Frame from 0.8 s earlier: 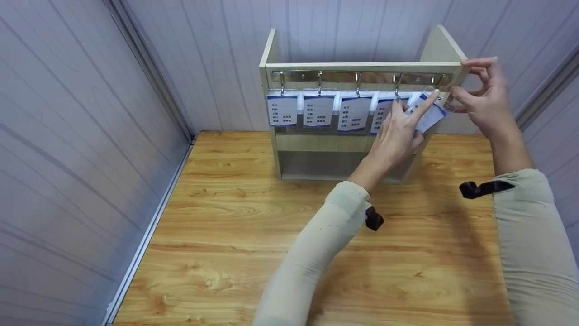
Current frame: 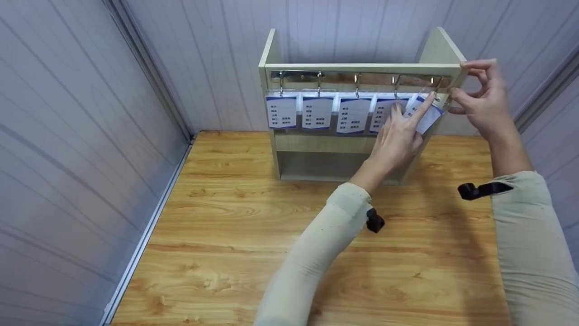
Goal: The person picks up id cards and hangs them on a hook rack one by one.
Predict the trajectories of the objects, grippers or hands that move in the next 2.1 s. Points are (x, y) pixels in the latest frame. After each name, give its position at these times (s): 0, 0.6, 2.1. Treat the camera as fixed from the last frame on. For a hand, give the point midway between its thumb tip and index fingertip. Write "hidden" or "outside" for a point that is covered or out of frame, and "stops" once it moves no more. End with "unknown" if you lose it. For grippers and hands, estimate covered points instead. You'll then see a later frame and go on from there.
left hand: (422, 113) (416, 130) (404, 151)

